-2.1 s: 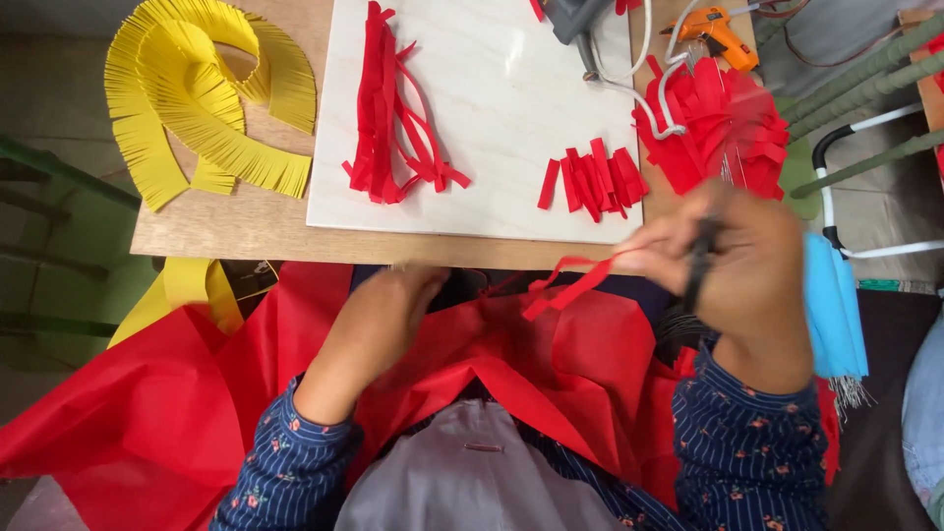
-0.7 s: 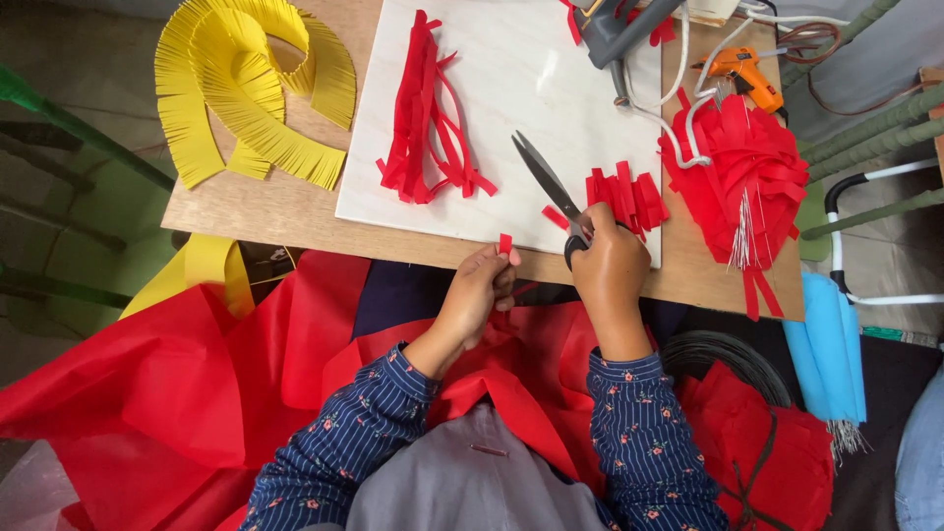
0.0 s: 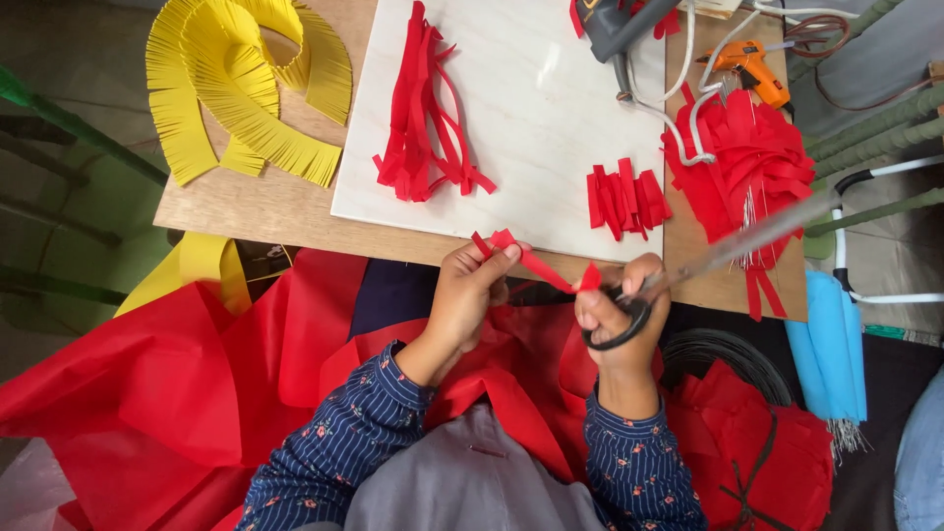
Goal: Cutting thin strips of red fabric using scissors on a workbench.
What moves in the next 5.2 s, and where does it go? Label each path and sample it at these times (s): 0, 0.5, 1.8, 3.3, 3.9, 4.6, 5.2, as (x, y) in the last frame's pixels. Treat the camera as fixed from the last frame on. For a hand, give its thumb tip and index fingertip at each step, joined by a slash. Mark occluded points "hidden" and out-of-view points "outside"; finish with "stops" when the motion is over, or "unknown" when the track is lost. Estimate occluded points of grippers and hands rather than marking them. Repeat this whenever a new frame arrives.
black-handled scissors: (659, 283) (659, 275) (659, 276) (644, 286) (639, 269) (630, 305) (633, 293)
bunch of thin red fabric strips: (528, 260) (530, 284) (560, 261) (548, 263) stops
left hand: (518, 249)/(525, 249) (538, 282)/(525, 286) (550, 268)/(578, 253) (545, 272)/(554, 288) (546, 272)/(560, 270) (546, 270)/(555, 273) (544, 274)/(547, 279)
right hand: (580, 288)/(631, 288) (574, 300)/(617, 290) (561, 263)/(615, 280) (551, 264)/(604, 280) (555, 265)/(602, 275) (551, 269)/(597, 288) (553, 264)/(595, 283)

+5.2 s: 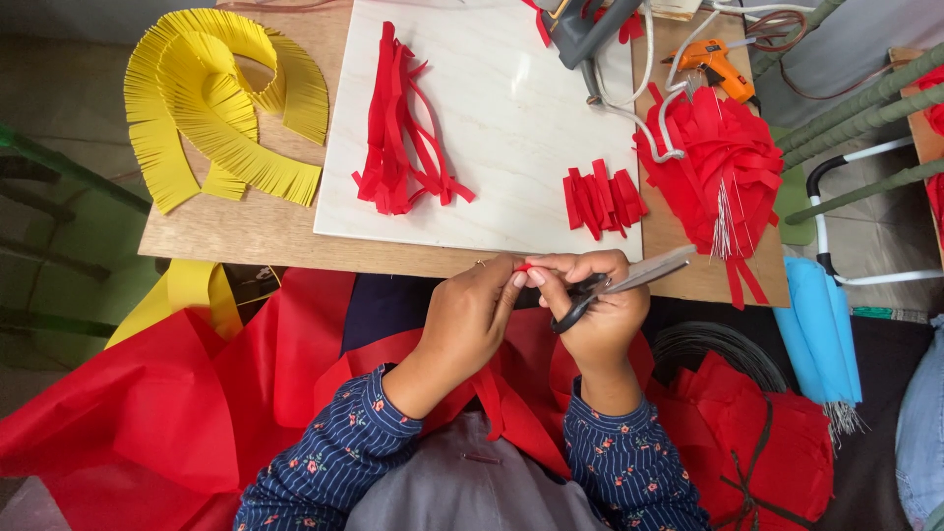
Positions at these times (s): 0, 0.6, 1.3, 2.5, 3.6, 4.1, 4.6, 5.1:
black-handled scissors: (608, 288) (634, 224) (628, 199) (650, 253) (657, 245) (668, 328) (664, 294) (671, 273)
bunch of thin red fabric strips: (525, 267) (494, 262) (472, 226) (516, 268) (559, 278) (531, 252) (564, 285) (569, 283)
short red fabric strip: hidden (571, 199) (552, 206) hidden hidden hidden hidden hidden
left hand: (522, 276)/(526, 280) (490, 269)/(499, 289) (471, 236)/(485, 256) (486, 247)/(507, 246) (550, 296)/(556, 299) (527, 253)/(547, 275) (564, 281)/(580, 313) (569, 287)/(574, 317)
right hand: (530, 265)/(571, 281) (582, 233)/(613, 234) (556, 235)/(599, 228) (594, 292)/(622, 270) (567, 268)/(618, 268) (571, 350)/(624, 341) (579, 264)/(628, 291) (582, 270)/(629, 284)

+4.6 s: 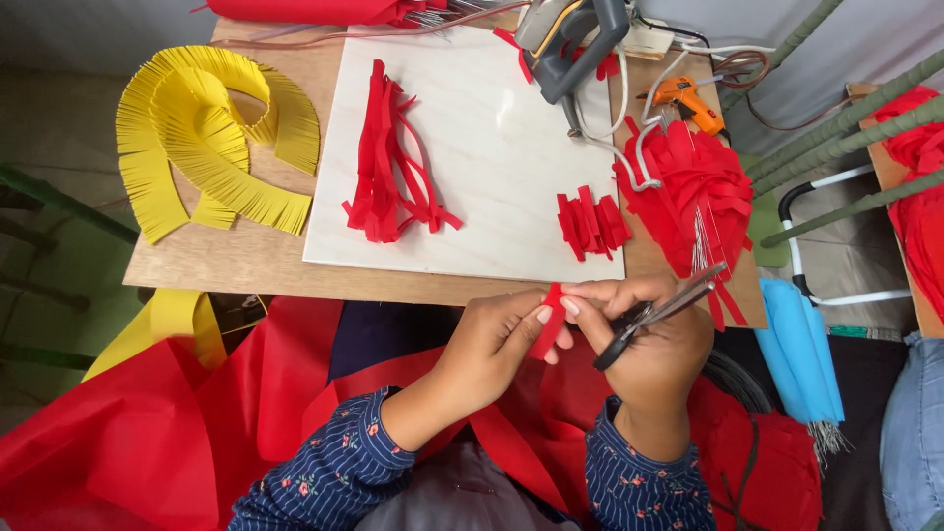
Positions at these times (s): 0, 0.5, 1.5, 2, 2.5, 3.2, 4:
black-handled scissors: (646, 320) (652, 299) (675, 285) (673, 261) (767, 212) (698, 264) (631, 264)
bunch of thin red fabric strips: (550, 313) (556, 311) (557, 318) (545, 300) (583, 279) (596, 283) (551, 301)
left hand: (551, 309)/(567, 340) (555, 315)/(561, 344) (554, 323)/(565, 310) (544, 315)/(550, 292) (484, 371)/(518, 344) (602, 291)/(605, 314) (556, 308)/(567, 327)
right hand: (564, 292)/(611, 318) (567, 298)/(612, 310) (578, 284)/(630, 300) (584, 258)/(628, 265) (647, 217)/(701, 229) (612, 275)/(660, 275) (554, 289)/(595, 281)

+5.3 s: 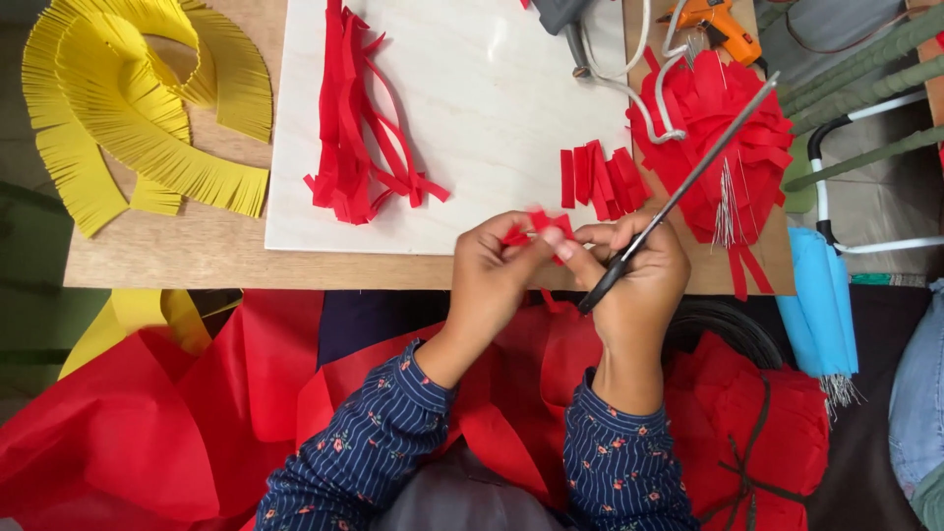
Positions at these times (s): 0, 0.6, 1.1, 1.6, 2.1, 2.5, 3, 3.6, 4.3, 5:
black-handled scissors: (630, 252) (882, 410) (701, 330) (707, 323) (745, 324) (698, 314) (672, 330) (696, 320) (680, 307) (674, 299)
bunch of thin red fabric strips: (543, 227) (480, 231) (585, 299) (608, 294) (597, 308) (564, 294) (567, 279) (562, 292) (563, 293) (555, 288)
left hand: (560, 230)/(553, 229) (467, 216)/(473, 222) (583, 281)/(631, 290) (599, 308)/(610, 332) (588, 320)/(614, 336) (558, 293)/(576, 318) (570, 285)/(595, 311) (551, 288)/(570, 330) (562, 307)/(566, 329) (549, 295)/(558, 320)
right hand: (552, 238)/(610, 244) (851, 396)/(830, 401) (600, 307)/(661, 326) (607, 287)/(673, 307) (622, 299)/(693, 308) (579, 293)/(644, 301) (569, 287)/(622, 302) (576, 297)/(631, 293) (567, 292)/(624, 291) (564, 277)/(624, 289)

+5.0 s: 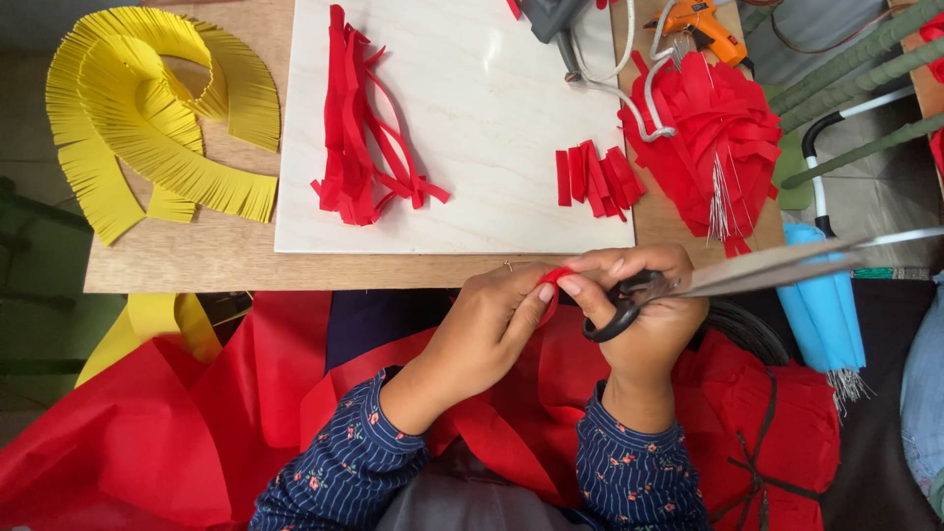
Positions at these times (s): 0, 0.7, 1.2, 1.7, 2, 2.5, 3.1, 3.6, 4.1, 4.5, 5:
black-handled scissors: (667, 286) (678, 292) (680, 278) (666, 295) (654, 299) (648, 288) (648, 271) (642, 268) (619, 195) (626, 193) (603, 216)
bunch of thin red fabric strips: (553, 280) (551, 288) (559, 278) (547, 280) (547, 277) (547, 284) (549, 265) (547, 248) (532, 230) (517, 197) (513, 226)
left hand: (547, 286)/(557, 311) (551, 284)/(544, 330) (553, 278)/(563, 311) (543, 281)/(540, 328) (549, 286)/(545, 321) (541, 300)/(549, 306) (544, 276)/(545, 302) (549, 254)/(548, 284) (528, 236)/(520, 262) (517, 204)/(524, 232) (507, 231)/(515, 243)
right hand: (562, 269)/(619, 279) (571, 272)/(627, 282) (572, 260)/(627, 270) (563, 264)/(620, 277) (547, 272)/(605, 284) (541, 277)/(596, 280) (550, 261)/(601, 266) (555, 249)/(600, 249) (542, 247)/(573, 217) (550, 217)/(586, 201) (520, 223)/(570, 221)

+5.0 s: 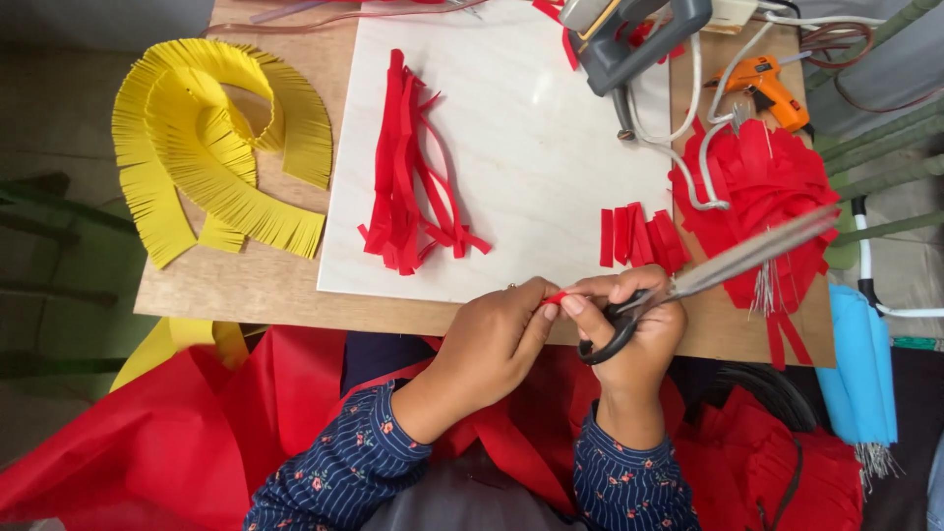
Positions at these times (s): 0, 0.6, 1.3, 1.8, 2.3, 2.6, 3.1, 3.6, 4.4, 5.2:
black-handled scissors: (651, 299) (596, 358) (562, 358) (567, 358) (574, 370) (574, 377) (579, 389) (580, 388) (566, 413) (632, 361)
bunch of thin red fabric strips: (556, 298) (532, 309) (550, 323) (559, 322) (564, 330) (564, 333) (565, 337) (562, 339) (535, 375) (546, 383)
left hand: (552, 307)/(557, 315) (526, 315)/(533, 347) (549, 325)/(545, 367) (553, 325)/(553, 360) (562, 330)/(544, 362) (554, 334)/(542, 366) (559, 338)/(543, 365) (553, 339)/(541, 366) (532, 374)/(512, 396) (541, 379)/(548, 403)
right hand: (563, 294)/(615, 299) (554, 397)/(567, 366) (531, 402)/(538, 390) (540, 405)/(550, 397) (551, 417)/(565, 413) (550, 423)/(566, 417) (558, 438)/(570, 424) (558, 429)/(576, 427) (546, 459)/(571, 451) (559, 389)/(595, 385)

